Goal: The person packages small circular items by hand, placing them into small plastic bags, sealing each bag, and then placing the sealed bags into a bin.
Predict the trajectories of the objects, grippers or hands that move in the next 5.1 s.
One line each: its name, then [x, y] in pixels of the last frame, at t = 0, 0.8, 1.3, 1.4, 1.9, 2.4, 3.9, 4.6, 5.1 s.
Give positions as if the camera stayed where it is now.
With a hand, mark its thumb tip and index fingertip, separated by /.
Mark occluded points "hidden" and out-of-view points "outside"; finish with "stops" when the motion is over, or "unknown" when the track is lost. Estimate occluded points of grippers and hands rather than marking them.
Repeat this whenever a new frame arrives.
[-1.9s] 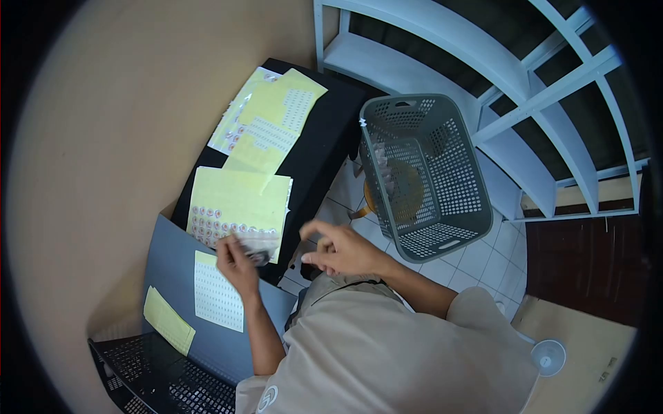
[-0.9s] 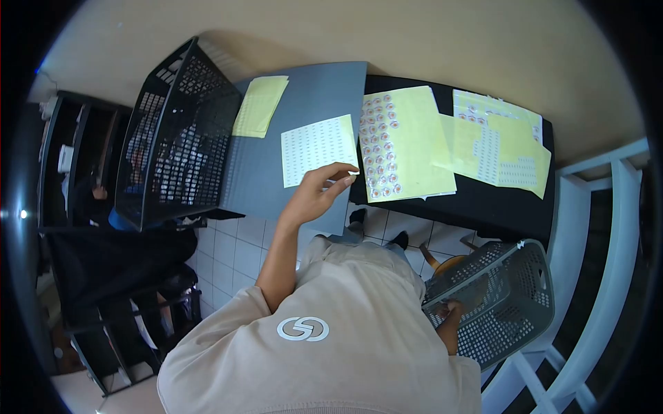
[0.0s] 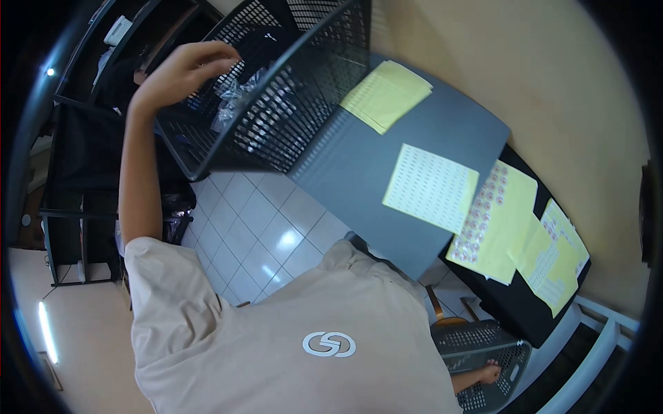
small zip bag of metal rings: hidden hidden [270, 85] [269, 81] [184, 44] [364, 207] [437, 203] [430, 204] [436, 204]
left hand: [230, 65]/[236, 59] [254, 99]/[270, 93] [252, 103]/[258, 96] [252, 90]/[252, 87] [152, 42]/[148, 29] [358, 189]/[350, 175] [447, 176]/[448, 184] [439, 175]/[440, 178] [446, 174]/[448, 180]
right hand: [499, 368]/[498, 365] [472, 338]/[474, 337] [490, 323]/[493, 321] [487, 320]/[490, 319] [480, 275]/[483, 273] [484, 241]/[486, 238] [455, 204]/[453, 202] [450, 205]/[447, 203] [455, 209]/[453, 206]

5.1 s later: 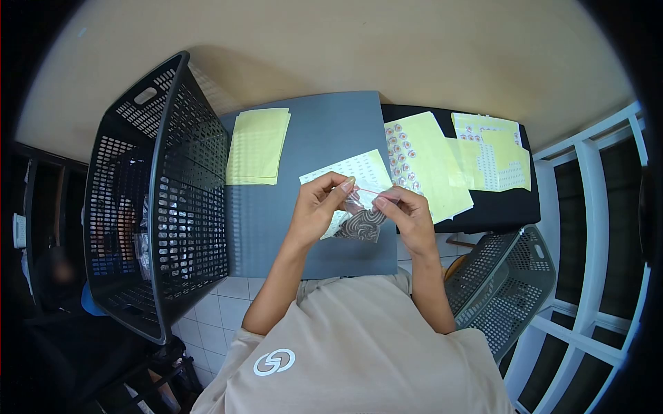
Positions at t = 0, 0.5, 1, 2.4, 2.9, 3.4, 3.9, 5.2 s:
small zip bag of metal rings: [362, 214] [364, 215] [369, 222] [300, 185] [324, 190] [306, 227] [310, 244] [319, 242]
sheet of small white labels: [351, 174] [351, 174] [351, 174] [351, 174] [351, 174] [351, 174] [337, 192] [337, 193]
left hand: [349, 184]/[355, 187] [351, 187]/[355, 189] [365, 198]/[365, 205] [288, 163]/[293, 173] [290, 169]/[299, 177] [276, 208]/[285, 207] [300, 205]/[311, 213] [302, 203]/[319, 216]
right hand: [380, 204]/[376, 203] [380, 205]/[377, 201] [373, 207]/[375, 205] [373, 220]/[375, 227] [332, 201]/[331, 197] [337, 243]/[327, 225] [392, 198]/[397, 191] [392, 196]/[395, 193]

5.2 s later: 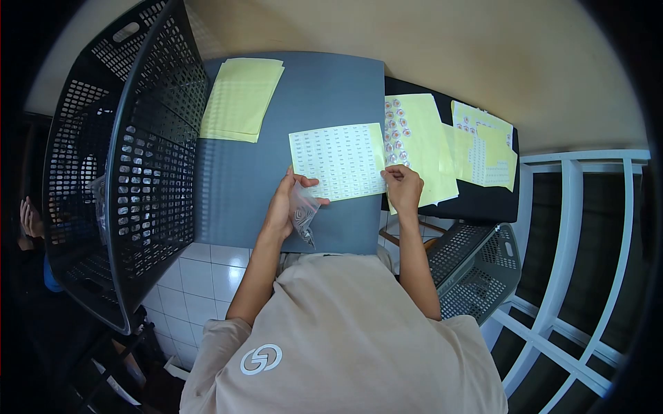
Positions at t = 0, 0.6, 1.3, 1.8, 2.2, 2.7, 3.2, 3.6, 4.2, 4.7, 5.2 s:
small zip bag of metal rings: [305, 214] [308, 217] [325, 178] [332, 154] [356, 139] [367, 120] [371, 122] [381, 138] [387, 154] [355, 174] [308, 171]
sheet of small white labels: [338, 162] [337, 162] [354, 199] stops
small white rectangular label: hidden hidden [363, 131] [404, 96] [442, 86] [367, 122] [373, 110] [364, 118] hidden hidden hidden
left hand: [289, 168]/[307, 185] [299, 189]/[316, 196] [288, 138]/[306, 144] [292, 115]/[320, 126] [322, 113]/[349, 118] [346, 96]/[377, 107] [354, 102]/[380, 126] [345, 98]/[371, 112] [368, 113]/[358, 134] [329, 133]/[330, 150] [288, 137]/[291, 158]
right hand: [385, 173]/[389, 170] [386, 173]/[387, 171] [335, 186]/[371, 138] [364, 144]/[412, 103] [395, 131]/[441, 95] [373, 127]/[385, 124] [384, 116]/[410, 107] [427, 115]/[455, 92] [387, 138]/[401, 121] [361, 175]/[359, 156] [424, 130]/[419, 142]

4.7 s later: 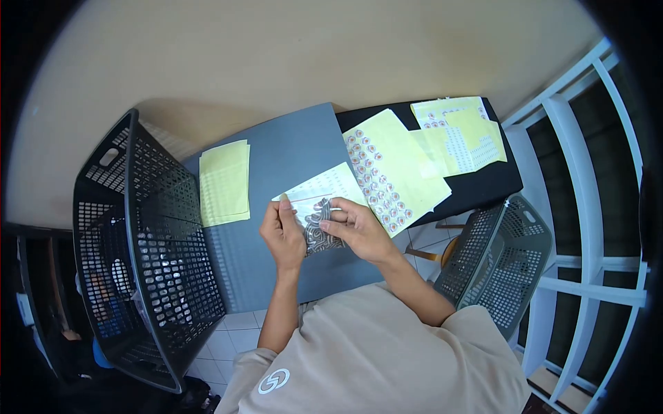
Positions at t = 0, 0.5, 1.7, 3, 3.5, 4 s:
small zip bag of metal rings: [319, 225] [289, 233] [289, 235] [274, 211] [261, 203] [265, 200]
round logo sticker: hidden hidden [381, 157] [371, 122] [324, 142] [283, 206]
left hand: [285, 200]/[293, 213] [262, 211]/[271, 227] [259, 217]/[270, 229] [235, 203]/[259, 188] [214, 194]/[250, 171] [219, 186]/[258, 161]
right hand: [324, 225]/[317, 208] [388, 148]/[390, 161] [384, 157]/[384, 156] [360, 148]/[378, 125] [319, 185]/[336, 152] [290, 209]/[295, 201]

